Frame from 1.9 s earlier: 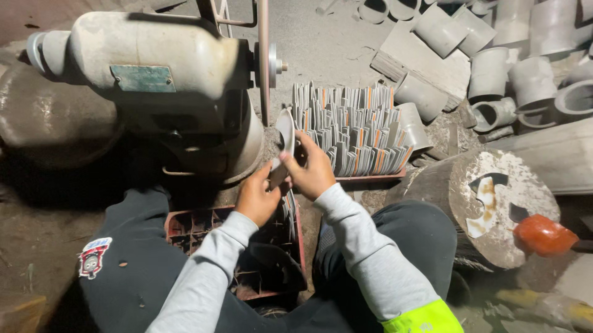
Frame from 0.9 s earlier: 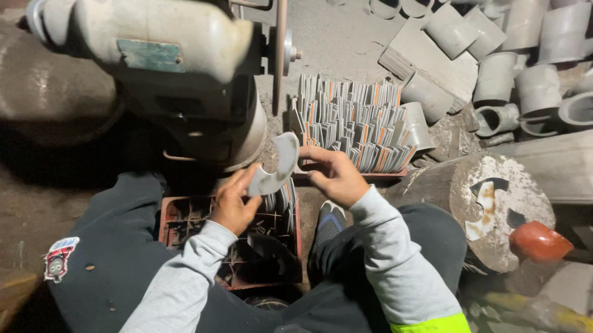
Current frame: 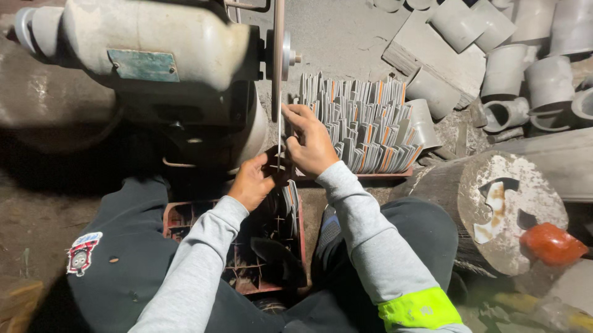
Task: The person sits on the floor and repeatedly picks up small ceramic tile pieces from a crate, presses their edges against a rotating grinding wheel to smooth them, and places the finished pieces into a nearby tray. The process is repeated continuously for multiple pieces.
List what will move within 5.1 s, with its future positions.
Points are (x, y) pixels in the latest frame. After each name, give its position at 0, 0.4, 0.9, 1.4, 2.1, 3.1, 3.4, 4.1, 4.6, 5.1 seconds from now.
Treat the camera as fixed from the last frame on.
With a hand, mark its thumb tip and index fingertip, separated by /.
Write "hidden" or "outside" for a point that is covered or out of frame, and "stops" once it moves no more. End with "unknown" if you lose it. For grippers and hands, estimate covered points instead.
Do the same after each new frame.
white curved tile piece with brown stain: (280, 139) (283, 127) (279, 142) (249, 216) hidden hidden hidden hidden hidden hidden
thin stack of curved tile pieces: (276, 253) (276, 253) (276, 253) (276, 253) (276, 239) (243, 206) (238, 207) (257, 211) (274, 202) (273, 204)
left hand: (286, 176)/(288, 156) (286, 153)/(287, 143) (284, 181)/(286, 157) (243, 233)/(247, 202) (249, 213)/(239, 201) (229, 171)/(241, 174) (225, 170)/(238, 175) (260, 211)/(254, 205) (277, 219)/(272, 215) (289, 228)/(276, 218)
right hand: (294, 137)/(283, 104) (298, 116)/(289, 89) (301, 134)/(285, 107) (273, 225)/(254, 204) (294, 237)/(296, 233) (261, 217)/(254, 195) (260, 219)/(250, 198) (300, 196)/(300, 161) (306, 185)/(305, 164) (307, 190)/(306, 171)

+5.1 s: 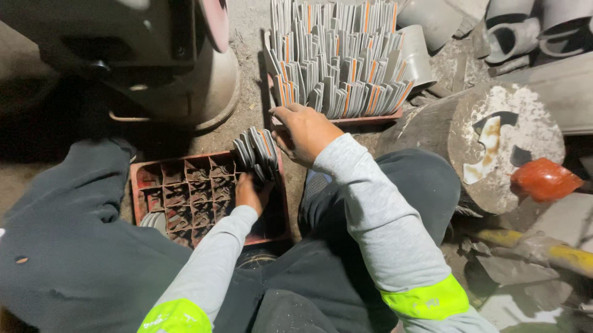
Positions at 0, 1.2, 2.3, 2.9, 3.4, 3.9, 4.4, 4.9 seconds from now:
thin stack of curved tile pieces: (248, 155) (212, 156) stops
thick stack of curved tile pieces: (153, 222) hidden (152, 238) (153, 231) (144, 208) (152, 207) (177, 172) (190, 181)
red plastic crate with dividers: (211, 202) (211, 202) (203, 200) (208, 202) (208, 197) (201, 191) stops
left hand: (272, 181)/(257, 171) (253, 163)/(240, 139) (168, 216)/(138, 215) (168, 219)/(140, 223) (160, 215)/(137, 213) (154, 229)/(139, 195) (182, 192)/(164, 134) (177, 148)/(187, 143)
right hand: (278, 134)/(276, 111) (298, 140)/(298, 123) (221, 233)/(221, 214) (224, 228)/(221, 204) (221, 242)/(235, 227) (185, 217)/(173, 168) (202, 209)/(197, 187) (211, 217)/(214, 205)

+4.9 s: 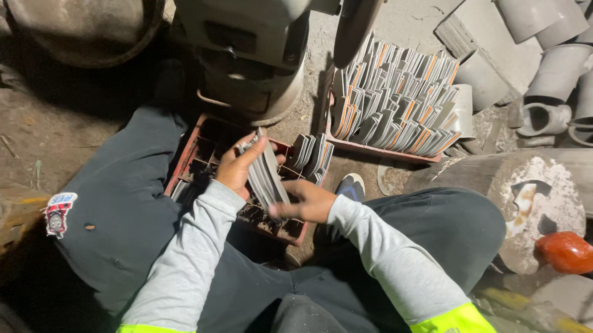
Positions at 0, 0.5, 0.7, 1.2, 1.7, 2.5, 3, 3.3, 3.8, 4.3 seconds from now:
thick stack of curved tile pieces: (264, 173) (255, 173) (273, 167) (266, 178) (271, 182) hidden hidden (371, 157) stops
red plastic crate with dividers: (246, 180) (246, 180) (250, 178) (248, 194) (249, 196) (262, 199) stops
mottled white curved tile piece: hidden hidden hidden hidden hidden (308, 155) (359, 98) (340, 78) (336, 117) (336, 84)
left hand: (258, 140)/(262, 137) (242, 131)/(244, 144) (238, 182)/(232, 158) (231, 181)/(222, 184) (243, 179)/(224, 177) (303, 169)/(292, 136) (341, 143)/(338, 115) (336, 120)/(339, 104) (323, 162)/(324, 136) (329, 125)/(333, 110)
right hand: (271, 212)/(269, 201) (258, 211)/(264, 192) (278, 199)/(285, 185) (274, 201)/(279, 190) (278, 203)/(282, 189) (305, 151)/(306, 150) (370, 112)/(369, 82) (355, 86)/(355, 49) (353, 130)/(343, 106) (352, 87)/(352, 49)

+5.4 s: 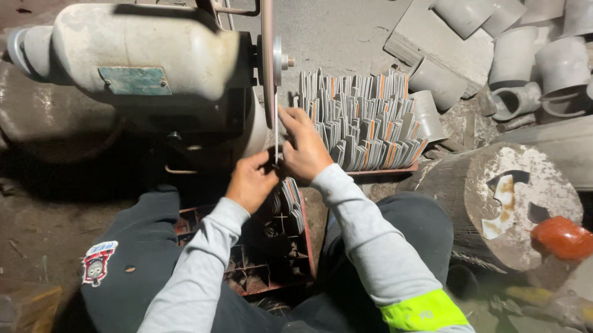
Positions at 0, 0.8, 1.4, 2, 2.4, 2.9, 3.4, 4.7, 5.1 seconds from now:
mottled white curved tile piece: (276, 131) (291, 156) (274, 125) (285, 176) (285, 168) (278, 144) (273, 164) (276, 155) (275, 153)
left hand: (285, 171)/(287, 153) (276, 202)/(270, 170) (279, 144)/(278, 138) (315, 219)/(297, 208) (286, 203)/(272, 154) (279, 158)/(280, 142) (280, 189)/(283, 164) (280, 191)/(265, 156) (276, 192)/(267, 158)
right hand: (291, 142)/(279, 109) (307, 175)/(287, 151) (287, 123)/(278, 90) (304, 204)/(293, 177) (305, 166)/(304, 156) (293, 131)/(280, 101) (292, 160)/(278, 129) (307, 157)/(289, 140) (305, 146)/(286, 133)

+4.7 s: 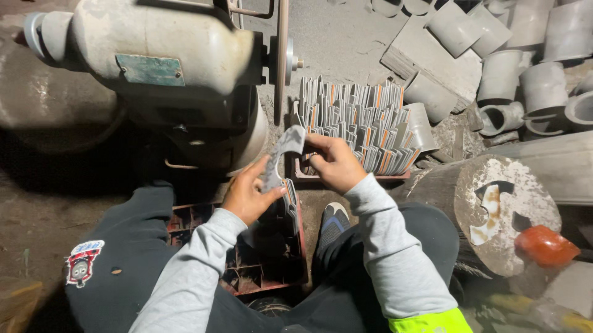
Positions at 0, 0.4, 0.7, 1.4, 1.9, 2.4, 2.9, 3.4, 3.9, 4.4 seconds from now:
thick stack of curved tile pieces: (262, 248) (262, 248) (262, 248) (262, 248) (262, 248) (262, 248) (262, 248) (262, 248) (245, 238) (243, 225)
mottled white curved tile piece: (281, 155) (280, 154) (284, 177) (286, 136) (279, 139) (286, 173) (287, 167) (275, 186) (278, 196) (265, 194)
left hand: (283, 190)/(270, 156) (279, 191)/(271, 158) (270, 192)/(275, 151) (288, 171)/(289, 150) (283, 183)/(289, 162) (254, 203)/(266, 177) (253, 197)/(267, 172) (256, 196)/(262, 189) (264, 242)/(253, 212) (273, 232)/(283, 236)
right hand: (311, 158)/(294, 141) (310, 147)/(292, 135) (303, 178)/(295, 167) (298, 148)/(288, 119) (295, 156)/(282, 124) (314, 170)/(308, 161) (316, 160)/(312, 152) (309, 174)/(306, 147) (299, 203)/(296, 198) (280, 200)/(279, 192)

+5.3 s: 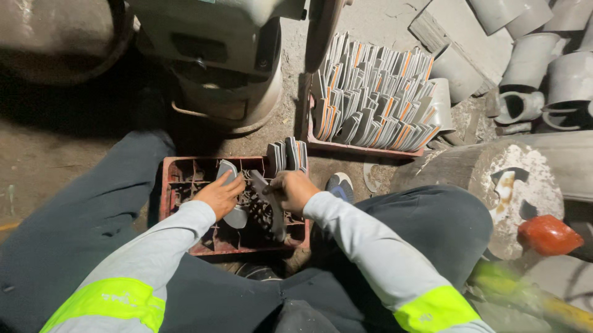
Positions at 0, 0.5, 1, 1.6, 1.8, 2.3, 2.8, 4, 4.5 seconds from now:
thick stack of curved tile pieces: (230, 192) (233, 192) (236, 192) (240, 212) stops
dark gray curved tile piece: hidden hidden hidden (270, 166) (300, 140) (323, 99) (313, 84) (312, 91) (320, 90)
left hand: (227, 206)/(228, 200) (229, 204)/(235, 197) (233, 205)/(232, 202) (254, 187)/(257, 168) (289, 166)/(288, 132) (311, 139)/(303, 118) (308, 121)/(307, 114) (306, 133)/(311, 127) (316, 134)/(314, 116)
right hand: (273, 197)/(269, 189) (279, 203)/(277, 194) (277, 200)/(278, 184) (274, 159)/(288, 149) (303, 142)/(305, 137) (342, 80)/(338, 69) (335, 80)/(326, 46) (324, 100)/(322, 62) (333, 105)/(325, 68)

